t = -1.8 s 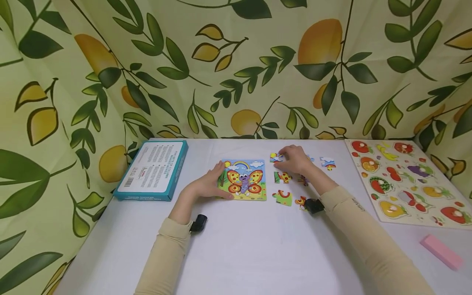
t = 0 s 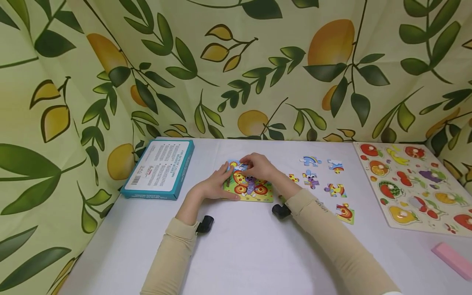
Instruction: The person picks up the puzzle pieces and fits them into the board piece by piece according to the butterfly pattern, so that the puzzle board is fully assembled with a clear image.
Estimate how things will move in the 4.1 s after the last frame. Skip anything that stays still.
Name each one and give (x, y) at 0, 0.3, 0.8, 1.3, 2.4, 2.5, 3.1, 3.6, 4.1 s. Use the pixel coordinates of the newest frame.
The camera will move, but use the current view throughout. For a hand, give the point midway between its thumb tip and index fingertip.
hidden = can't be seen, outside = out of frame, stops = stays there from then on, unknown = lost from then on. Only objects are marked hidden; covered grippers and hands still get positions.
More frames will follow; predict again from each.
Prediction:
blue rainbow puzzle piece: (310, 161) (310, 161) (310, 161) (310, 161) (305, 156) (291, 157) (249, 168) stops
right hand: (242, 168) (241, 168) (241, 168) (257, 160) (313, 156) (301, 154) (258, 163) stops

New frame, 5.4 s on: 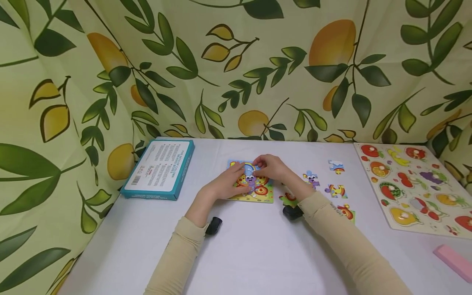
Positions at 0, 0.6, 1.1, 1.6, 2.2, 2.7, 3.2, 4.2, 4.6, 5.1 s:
white cloud corner puzzle piece: (336, 166) (336, 166) (336, 165) (329, 162) (264, 165) stops
right hand: (255, 170) (288, 158) (343, 166) (337, 156) (274, 161) (269, 164) (269, 165) (269, 165) (268, 166) (267, 170)

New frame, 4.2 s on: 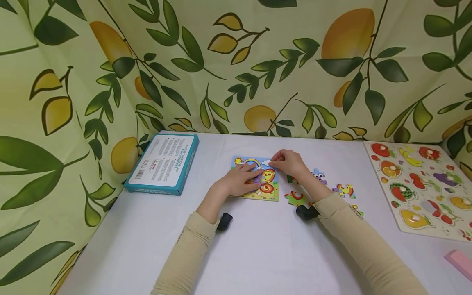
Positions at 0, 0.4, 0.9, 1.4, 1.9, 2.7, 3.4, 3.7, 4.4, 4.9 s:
yellow wing and green tree puzzle piece: (292, 179) (292, 179) (292, 179) (293, 178) (295, 177) (290, 173) (241, 174) stops
right hand: (275, 163) (274, 163) (273, 167) (274, 168) (297, 172) (298, 172) (249, 171) (248, 173) stops

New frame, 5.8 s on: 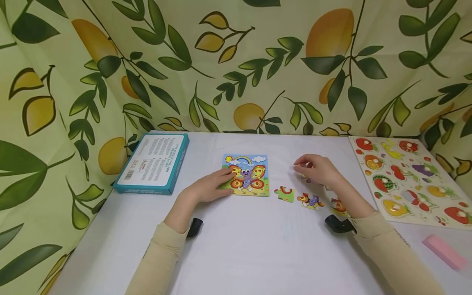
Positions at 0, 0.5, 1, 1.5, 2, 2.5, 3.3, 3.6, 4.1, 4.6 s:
purple butterfly face puzzle piece: (306, 172) (307, 172) (274, 168) (245, 175) stops
left hand: (236, 184) (236, 184) (237, 184) (237, 183) (238, 184) (239, 185) (239, 185) (239, 185) (245, 183) (248, 180)
right hand: (297, 167) (311, 173) (281, 161) (250, 166) (249, 170) (249, 170) (249, 168) (248, 168) (249, 168) (278, 171)

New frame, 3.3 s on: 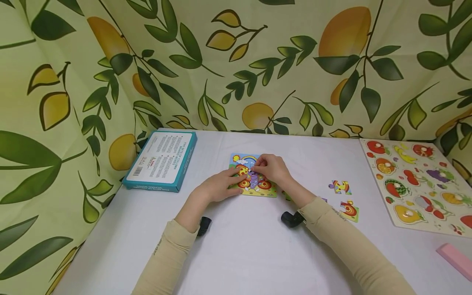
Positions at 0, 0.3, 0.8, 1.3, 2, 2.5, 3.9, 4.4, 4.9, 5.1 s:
yellow wing edge puzzle piece: (339, 187) (339, 187) (339, 187) (339, 187) (341, 184) (276, 171) (266, 173) stops
left hand: (246, 185) (246, 185) (253, 183) stops
right hand: (256, 169) (256, 168) (256, 168) (286, 172) (349, 185) (284, 168) (271, 171) (272, 172) (273, 174) (278, 175)

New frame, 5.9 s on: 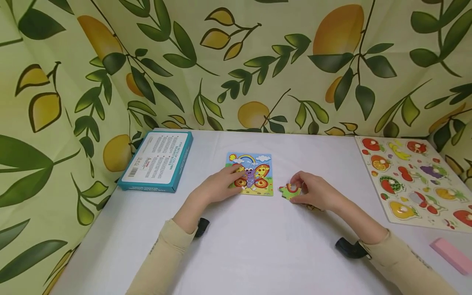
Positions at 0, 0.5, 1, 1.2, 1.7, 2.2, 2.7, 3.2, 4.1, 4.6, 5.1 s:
green corner puzzle piece with red wing: (290, 192) (257, 180) (234, 183) (233, 183) (233, 184) (233, 184) (233, 184) (234, 185) stops
purple butterfly body puzzle piece: (312, 206) (312, 206) (312, 206) (312, 206) (312, 206) (312, 206) (312, 206) (312, 206) (313, 202) (309, 197) (250, 178)
left hand: (246, 182) (226, 188) (227, 188) (227, 187) (229, 189) (229, 190) (229, 190) (232, 191) (235, 194) (236, 191) (236, 189)
right hand: (294, 195) (260, 176) (240, 178) (240, 180) (239, 180) (239, 179) (238, 178) (238, 177) (308, 195) (313, 200) (257, 176)

